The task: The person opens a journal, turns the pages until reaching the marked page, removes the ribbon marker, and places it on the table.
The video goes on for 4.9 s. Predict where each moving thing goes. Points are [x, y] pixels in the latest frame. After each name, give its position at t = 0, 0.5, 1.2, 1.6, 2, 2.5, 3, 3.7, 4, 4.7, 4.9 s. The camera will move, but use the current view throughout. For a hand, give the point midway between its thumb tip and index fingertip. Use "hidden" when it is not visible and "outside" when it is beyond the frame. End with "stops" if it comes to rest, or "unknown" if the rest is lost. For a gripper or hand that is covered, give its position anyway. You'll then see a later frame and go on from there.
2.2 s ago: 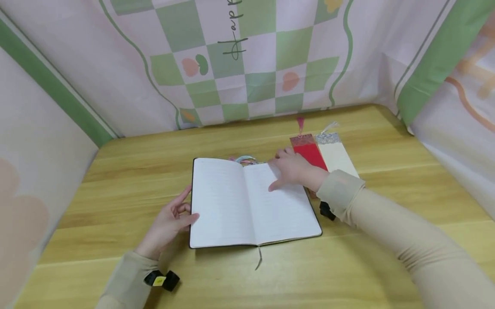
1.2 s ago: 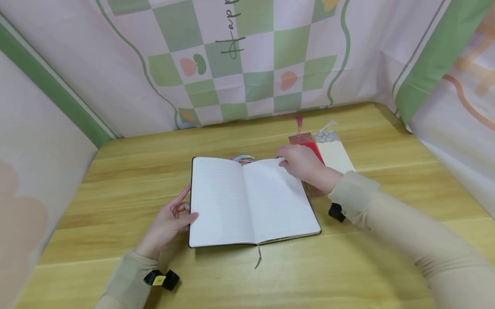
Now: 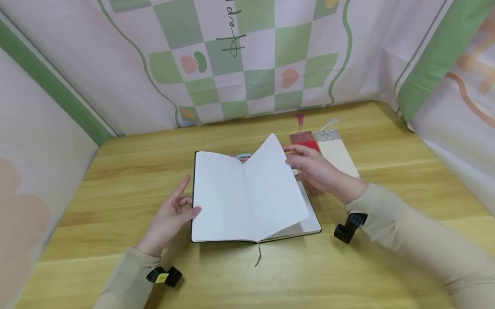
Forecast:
left hand: [206, 192] [212, 204] [213, 203] [213, 205] [213, 204] [207, 207] [206, 207] [207, 206] [207, 196] stops
right hand: [293, 155] [259, 174] [243, 197] [259, 173] [256, 188] [249, 211] [280, 171] [285, 172] [296, 167] [280, 162] [265, 172]

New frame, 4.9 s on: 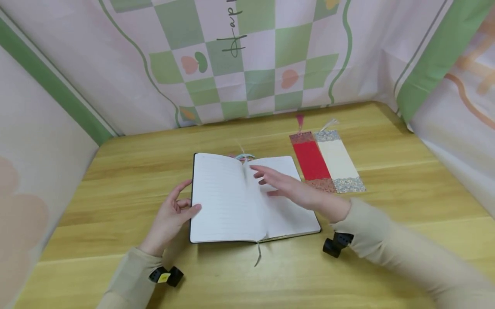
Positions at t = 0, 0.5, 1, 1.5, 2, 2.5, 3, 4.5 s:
right hand: [265, 172] [240, 210] [242, 212] [277, 177] [282, 173] [283, 175] [292, 170] [235, 211]

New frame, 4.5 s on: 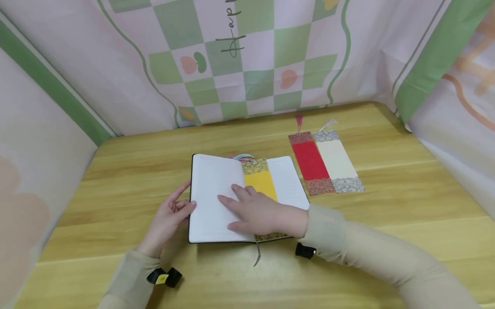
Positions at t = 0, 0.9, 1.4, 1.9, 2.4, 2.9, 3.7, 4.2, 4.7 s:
yellow bookmark with patterned ends: [262, 190] [262, 190] [262, 190] [263, 198] [269, 196] [329, 149] [375, 152] [369, 159] [366, 159]
right hand: [234, 211] [272, 168] [286, 167] [278, 179] [283, 176] [340, 134] [392, 141] [381, 149] [379, 146]

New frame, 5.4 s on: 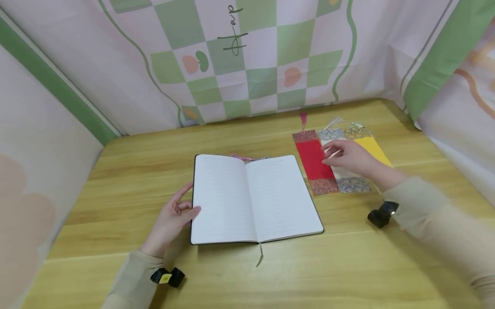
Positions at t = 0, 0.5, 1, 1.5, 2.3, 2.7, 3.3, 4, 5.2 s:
right hand: [332, 157] [296, 170] [287, 170] [287, 172] [294, 170] [277, 161] [246, 202] [242, 211] [261, 187]

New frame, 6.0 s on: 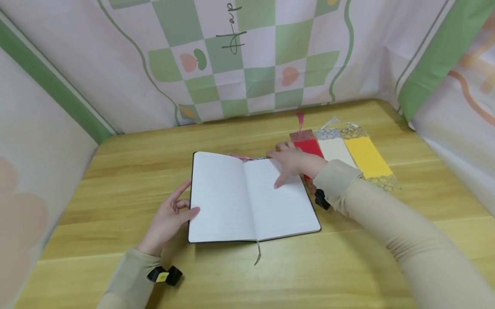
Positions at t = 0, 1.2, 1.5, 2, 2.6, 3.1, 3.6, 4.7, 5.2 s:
right hand: [280, 170] [297, 157] [293, 163] [256, 188] [234, 217] [231, 221] [253, 193] [280, 174] [283, 177]

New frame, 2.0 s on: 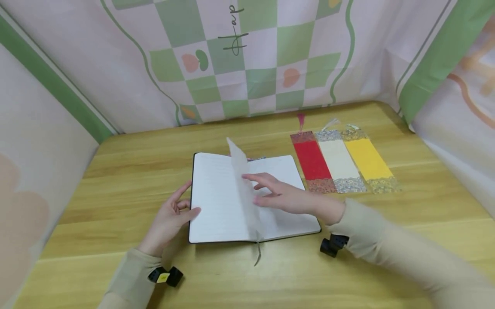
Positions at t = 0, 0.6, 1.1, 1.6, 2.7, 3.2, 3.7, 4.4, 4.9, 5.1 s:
right hand: [257, 189] [235, 217] [232, 222] [253, 193] [281, 174] [284, 178] [291, 168] [259, 183] [241, 212] [239, 213]

